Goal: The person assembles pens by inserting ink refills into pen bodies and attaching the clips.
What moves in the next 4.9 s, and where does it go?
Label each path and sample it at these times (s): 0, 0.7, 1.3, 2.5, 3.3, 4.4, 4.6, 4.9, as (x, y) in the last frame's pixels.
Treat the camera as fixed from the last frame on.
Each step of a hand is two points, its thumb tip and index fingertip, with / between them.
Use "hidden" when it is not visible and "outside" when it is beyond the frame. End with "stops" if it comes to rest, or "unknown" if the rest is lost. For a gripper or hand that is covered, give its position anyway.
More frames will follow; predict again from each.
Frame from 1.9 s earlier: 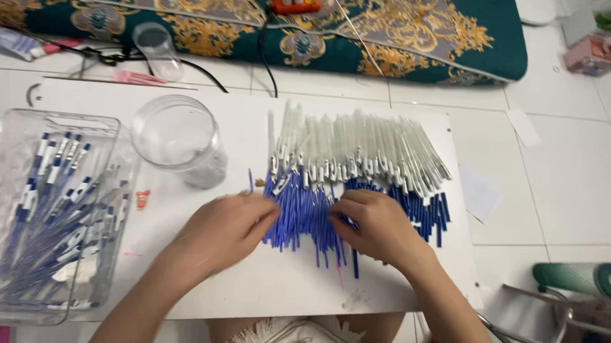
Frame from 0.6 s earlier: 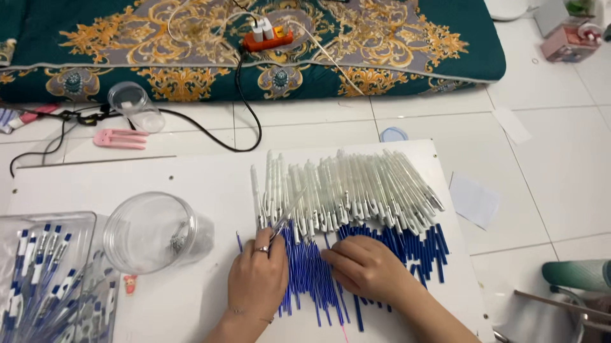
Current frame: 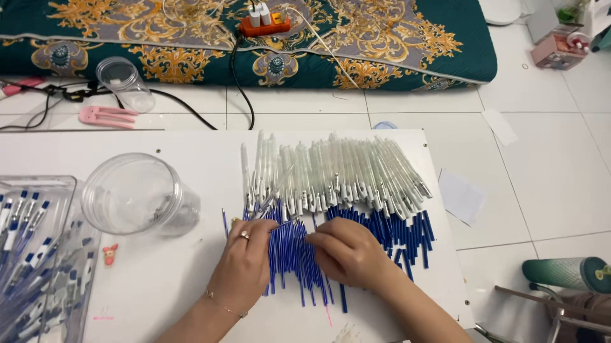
clear pen barrel with white clip: hidden hidden hidden (309, 226) (330, 231) (294, 240) stops
thin blue ink refill: (284, 225) (299, 253) hidden (288, 244) (289, 264) hidden hidden hidden
left hand: (254, 243)/(277, 226) (288, 258)/(294, 248) (291, 269)/(293, 250) (279, 254)/(281, 251) (295, 271)/(292, 258) (280, 252)/(291, 241) stops
right hand: (318, 242)/(310, 238) (320, 250)/(310, 253) (301, 262)/(291, 258) (312, 225)/(301, 231) (296, 250)/(287, 257) (321, 247)/(319, 231) (323, 247)/(323, 233) (319, 241)/(327, 241)

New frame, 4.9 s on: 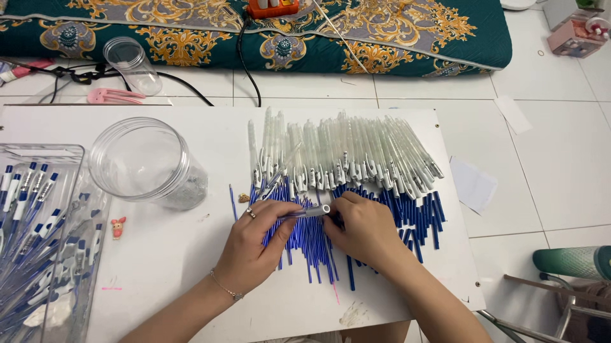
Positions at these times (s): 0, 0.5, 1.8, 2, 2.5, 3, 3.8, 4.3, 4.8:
dark blue pen plunger: hidden hidden (355, 200) (357, 196) (348, 203) (341, 209) (336, 214) (336, 211) (336, 207)
left hand: (291, 221)/(300, 209) (288, 216)/(294, 207) (285, 214)/(293, 200) (285, 217)/(295, 201) (286, 216)/(298, 200) (287, 215)/(297, 203) (283, 214)/(297, 208) (275, 221)/(299, 215) (288, 219)/(296, 207)
right hand: (327, 217)/(336, 217) (331, 212)/(332, 211) (346, 206)/(343, 200) (348, 204)/(348, 197) (336, 214)/(334, 205) (343, 220)/(330, 199) (337, 220)/(330, 212) (333, 224)/(331, 216) (340, 211)/(332, 204)

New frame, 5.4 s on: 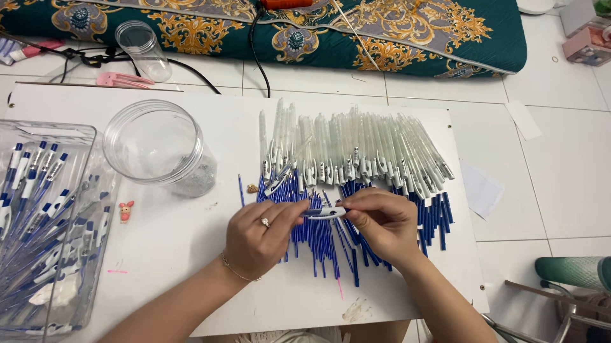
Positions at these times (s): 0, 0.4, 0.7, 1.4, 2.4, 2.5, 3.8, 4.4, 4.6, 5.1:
clear pen barrel with white clip: (316, 213) (320, 211) (320, 211) (321, 210) (29, 233) hidden hidden hidden hidden hidden
clear pen barrel with white clip: (292, 162) (292, 162) (292, 162) (292, 162) (292, 162) (292, 162) (279, 172) (279, 173) (279, 173) (279, 183)
left hand: (303, 210)/(309, 202) (309, 216)/(307, 203) (307, 214)/(308, 202) (306, 214)/(311, 201) (21, 255)/(22, 237) (8, 249)/outside (245, 216)/(237, 225) (240, 219)/(237, 228) (240, 222)/(239, 228) (263, 211)/(253, 195)
right hand: (348, 212)/(346, 207) (358, 205)/(355, 201) (356, 205)/(351, 201) (362, 200)/(353, 197) (309, 236)/(303, 232) (308, 236)/(301, 230) (332, 212)/(335, 211) (332, 207)/(323, 200) stops

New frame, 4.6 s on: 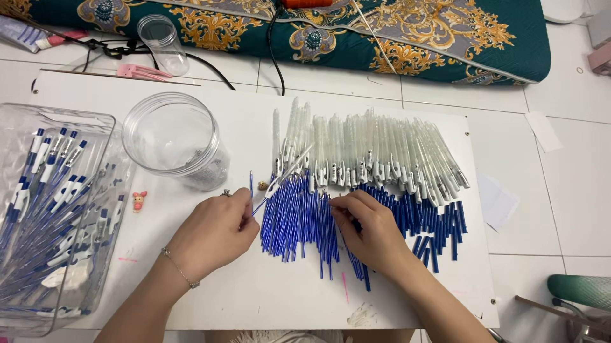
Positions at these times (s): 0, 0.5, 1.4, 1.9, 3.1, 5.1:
clear pen barrel with white clip: (288, 171) (287, 181) (313, 207) (329, 237) (298, 232) hidden
thin blue ink refill: (259, 205) (262, 208) (269, 215) (263, 226) (288, 232) hidden
left hand: (247, 217)/(245, 223) (271, 208)/(261, 191) (283, 217)/(289, 210) (292, 241)/(276, 211) (314, 238)/(318, 223) (12, 236)/(29, 195)
right hand: (338, 212)/(330, 205) (336, 211)/(331, 204) (349, 217)/(355, 209) (358, 204)/(359, 200) (356, 222)/(359, 213) (321, 230)/(316, 226)

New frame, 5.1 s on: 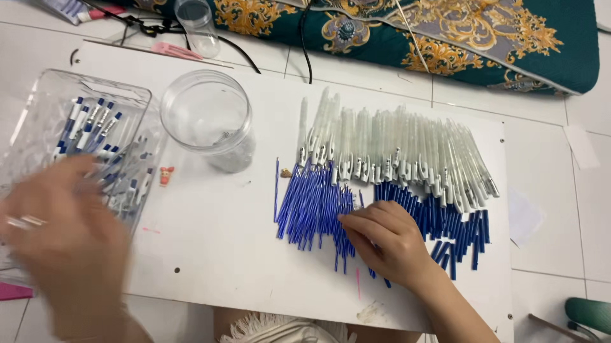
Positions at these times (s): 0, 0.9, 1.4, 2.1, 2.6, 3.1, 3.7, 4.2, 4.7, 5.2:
thin blue ink refill: hidden hidden hidden (311, 174) (338, 209) (338, 210) (341, 223) (349, 204) (356, 203) (361, 208)
clear pen barrel with white clip: hidden hidden hidden hidden hidden hidden hidden hidden (404, 181) (407, 200)
left hand: (59, 196)/(78, 159) (289, 203)/(290, 203) (301, 201)/(289, 205) (304, 198)/(305, 200) (310, 210)/(308, 215) (310, 212)/(311, 213) (321, 228)/(318, 226) (329, 218)/(329, 216) stops
right hand: (346, 225)/(341, 220) (363, 208)/(360, 195) (363, 207)/(359, 198) (365, 208)/(362, 207) (382, 201)/(376, 198) (384, 203)/(374, 204) (363, 221)/(353, 214) (418, 183)/(401, 170) (404, 179)/(403, 177) (391, 201)/(403, 194)

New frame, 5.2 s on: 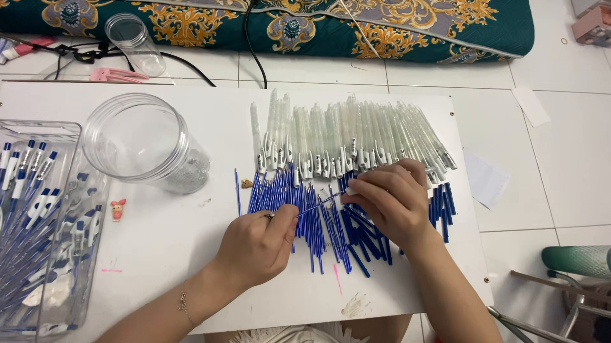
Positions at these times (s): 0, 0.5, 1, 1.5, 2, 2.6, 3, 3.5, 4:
thin blue ink refill: (318, 205) (317, 209) (299, 241) hidden hidden hidden hidden hidden hidden
clear pen barrel with white clip: (355, 190) (347, 194) (318, 233) (315, 250) (276, 237) (275, 237) (296, 229) (300, 227) (307, 216)
left hand: (288, 224)/(291, 220) (286, 227)/(291, 226) (317, 250)/(305, 217) (309, 246)/(314, 229) (277, 236)/(285, 224) (277, 238)/(279, 221) (280, 229)/(292, 213) (283, 228)/(294, 214) (286, 217)/(297, 203)
right hand: (340, 194)/(350, 185) (334, 196)/(344, 190) (312, 236)/(316, 220) (322, 278)/(324, 240) (335, 261)/(343, 268) (337, 193)/(339, 199) (349, 222)/(367, 230) (340, 230)/(352, 236) (348, 224)/(361, 233)

